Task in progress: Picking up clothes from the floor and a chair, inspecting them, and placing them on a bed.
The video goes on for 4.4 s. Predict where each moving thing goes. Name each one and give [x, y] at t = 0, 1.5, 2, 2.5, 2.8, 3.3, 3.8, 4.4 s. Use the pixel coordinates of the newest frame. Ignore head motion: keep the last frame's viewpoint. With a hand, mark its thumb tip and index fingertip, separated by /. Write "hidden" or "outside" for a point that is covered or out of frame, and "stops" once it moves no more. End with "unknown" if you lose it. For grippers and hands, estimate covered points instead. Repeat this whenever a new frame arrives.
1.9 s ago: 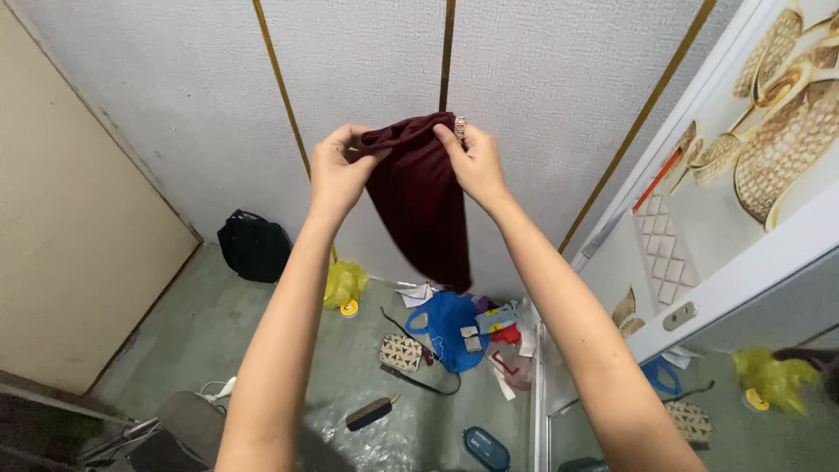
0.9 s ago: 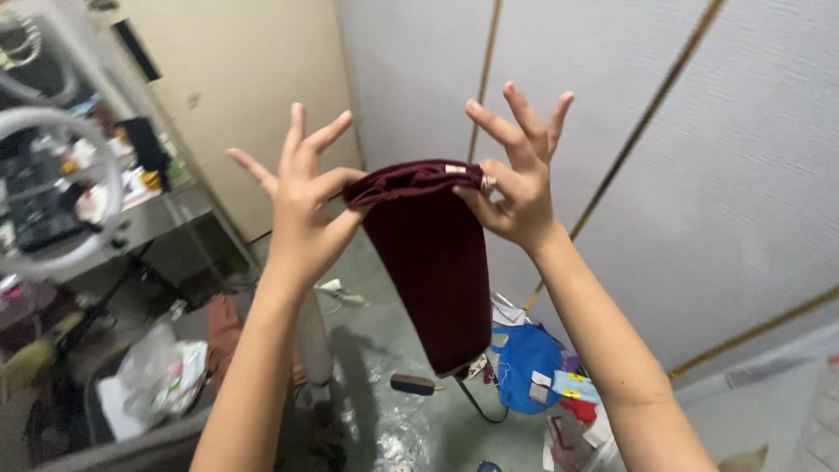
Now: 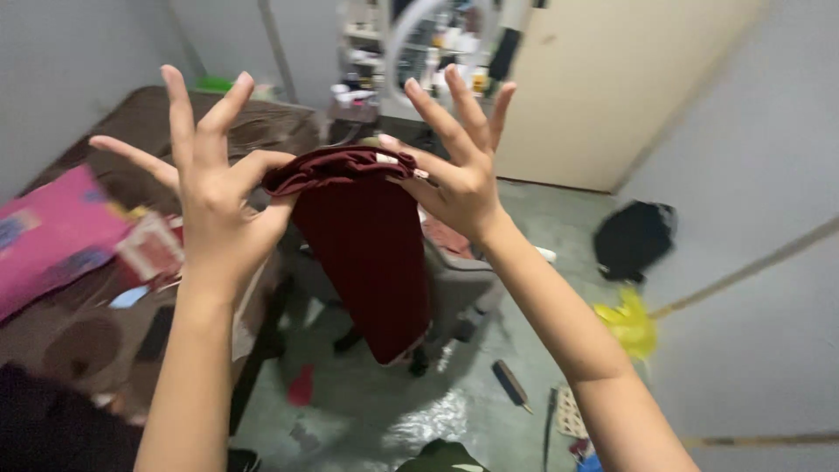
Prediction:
maroon garment: [366, 249] outside outside outside stops
left hand: [307, 183]/[296, 176] outside outside outside outside outside outside outside
right hand: [386, 165]/[381, 144] outside outside outside outside outside outside outside

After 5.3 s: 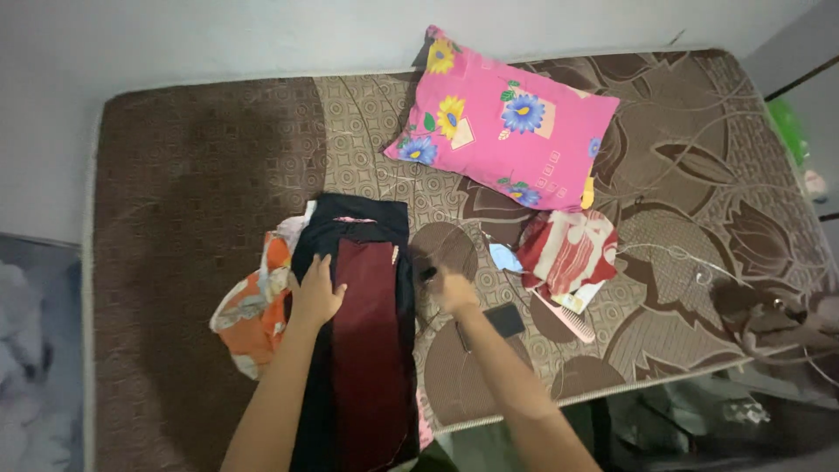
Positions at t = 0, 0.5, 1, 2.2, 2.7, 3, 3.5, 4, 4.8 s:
maroon garment: [368, 351] [356, 316] [356, 331] outside outside outside hidden outside hidden
wire clothes hanger: hidden hidden hidden hidden [430, 278] [421, 381] outside [435, 343] [568, 260]
left hand: [345, 287]/[326, 254] [344, 283]/[322, 262] [348, 278]/[341, 270] [357, 269]/[363, 240] [376, 237]/[392, 222] [374, 195]/[388, 180] [614, 119]/[611, 63] [530, 216]/[537, 160] [607, 383]/[638, 335]
right hand: [434, 285]/[438, 259] [406, 280]/[410, 268] [445, 264]/[447, 265] [443, 209]/[456, 228] [367, 273]/[390, 252] [302, 391]/[301, 364] outside [461, 313]/[484, 246] [678, 197]/[636, 179]

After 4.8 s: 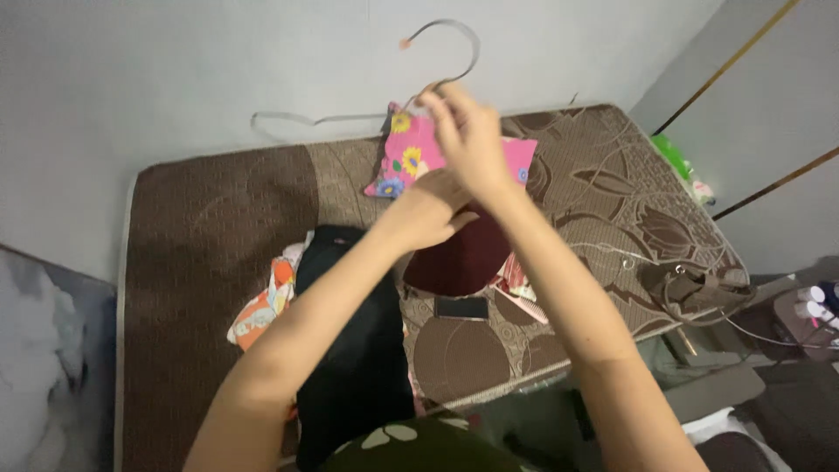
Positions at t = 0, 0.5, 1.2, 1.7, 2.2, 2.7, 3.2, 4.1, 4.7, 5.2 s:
maroon garment: [461, 260] [478, 257] [454, 254] [427, 237] [427, 223] [432, 226] [443, 222] [499, 185] [493, 184] [485, 204]
wire clothes hanger: [413, 128] [469, 162] [460, 200] [427, 201] [429, 194] [434, 200] [443, 195] [488, 44] [410, 55] [377, 64]
black trousers: [357, 351] [357, 351] [359, 317] [363, 316] [399, 313] [382, 349] stops
pink floral garment: hidden hidden hidden hidden [343, 271] [354, 277] [352, 272] [362, 91] [413, 195] [411, 168]
left hand: [469, 217]/[476, 192] [334, 246]/[328, 224] [327, 280]/[304, 267] [346, 270]/[337, 269] [389, 268]/[378, 258] [346, 276]/[321, 266] [344, 262]/[343, 253] [366, 55]/[375, 24] [408, 98]/[414, 94] outside
right hand: [427, 100]/[425, 103] [463, 144]/[463, 146] [467, 194]/[466, 200] [429, 184]/[430, 187] [430, 174]/[431, 179] [439, 186]/[439, 189] [446, 180]/[445, 183] [477, 37]/[476, 38] [420, 23]/[415, 32] [402, 42]/[397, 40]

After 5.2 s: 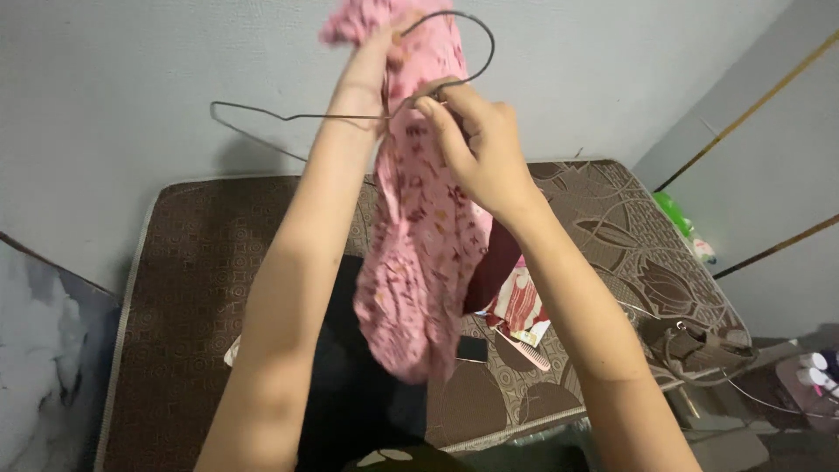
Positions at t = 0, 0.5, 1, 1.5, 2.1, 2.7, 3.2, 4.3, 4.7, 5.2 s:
maroon garment: [496, 265] [481, 265] [508, 262] [527, 274] [509, 292] [456, 272] [444, 282] [442, 287] [449, 288] [461, 266]
wire clothes hanger: [400, 125] [398, 130] [440, 146] [498, 163] [500, 206] [464, 212] [449, 218] [448, 225] [452, 226] [441, 201]
pink floral garment: [419, 216] [400, 231] [427, 291] [439, 250] [452, 269] [411, 250] [400, 264] [397, 269] [401, 270] [408, 253]
pink banana-print shirt: hidden hidden hidden hidden hidden hidden [337, 390] [348, 380] [347, 395] [317, 434]
dark shorts with white trim: [341, 302] [341, 302] [341, 302] [341, 302] [341, 302] [357, 310] [361, 312] [361, 322] stops
left hand: [400, 28]/[401, 48] [404, 74]/[375, 30] [441, 230]/[423, 216] [406, 208]/[417, 187] [332, 341]/[307, 326] [345, 358]/[339, 351] [387, 362]/[388, 353] [360, 392]/[351, 389] [352, 384]/[357, 399] [312, 470]/[300, 446]
right hand: [425, 108]/[421, 105] [421, 106]/[413, 109] [452, 107]/[445, 114] [535, 115]/[531, 126] [510, 183]/[510, 187] [475, 199]/[470, 198] [455, 205]/[452, 206] [453, 214]/[451, 218] [459, 216]/[456, 217] [451, 187]/[445, 187]

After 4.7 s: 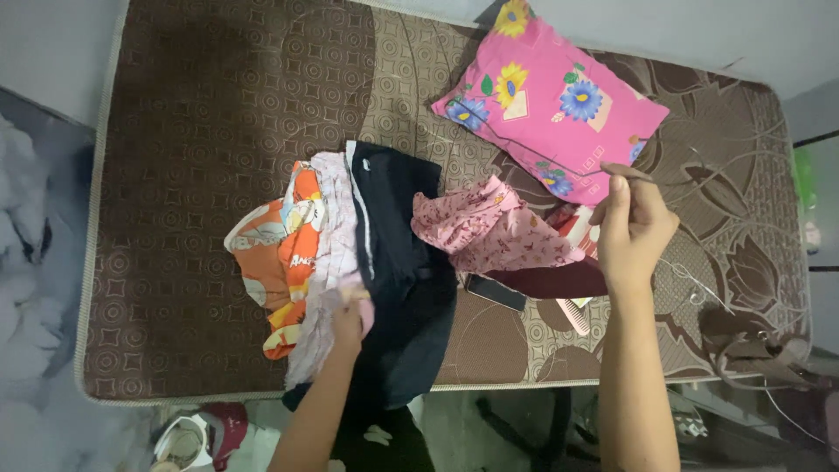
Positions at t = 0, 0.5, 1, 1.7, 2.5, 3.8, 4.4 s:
maroon garment: [551, 282] [609, 288] [751, 327] outside outside outside hidden
wire clothes hanger: [595, 190] [625, 162] [801, 121] hidden hidden hidden hidden
pink floral garment: [486, 229] [527, 235] [609, 278] outside outside outside hidden
pink banana-print shirt: [354, 302] [318, 363] [349, 359] [588, 304] [582, 218] [514, 258] [601, 28]
left hand: [363, 294]/[364, 307] [307, 405]/[298, 371] [314, 365]/[307, 314] unknown
right hand: [619, 180]/[607, 177] [665, 145]/[646, 136] outside unknown

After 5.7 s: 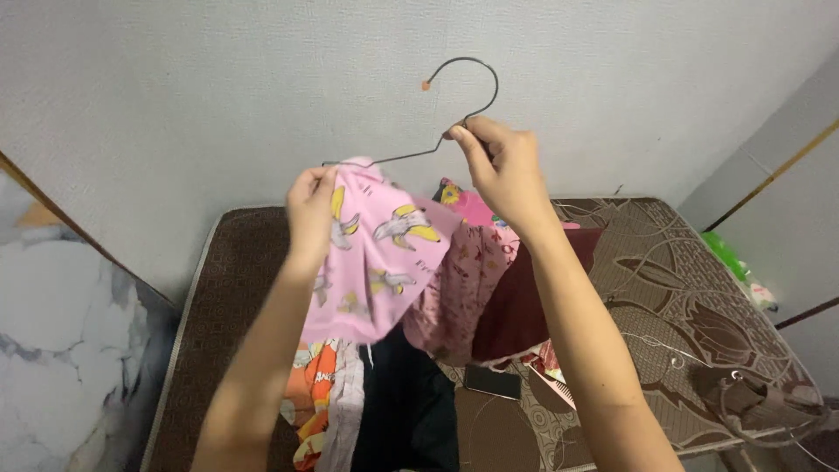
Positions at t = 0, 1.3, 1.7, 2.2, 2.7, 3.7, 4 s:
maroon garment: [518, 304] [523, 338] [556, 393] [461, 421] [458, 444] stops
wire clothes hanger: [448, 168] [478, 266] [440, 320] [427, 320] hidden hidden hidden
pink floral garment: [461, 286] [497, 358] [490, 439] [417, 425] [421, 427] [421, 427] hidden
pink banana-print shirt: [378, 256] [392, 383] [370, 402] [354, 403] [364, 390] hidden hidden
left hand: [334, 174]/[344, 178] [334, 331]/[329, 284] [298, 409]/[296, 380] [287, 386]/[282, 377] [381, 256]/[376, 224] outside outside
right hand: [456, 129]/[454, 137] [485, 242]/[478, 255] [441, 291]/[442, 302] [422, 296]/[439, 297] [493, 272]/[510, 244] outside outside

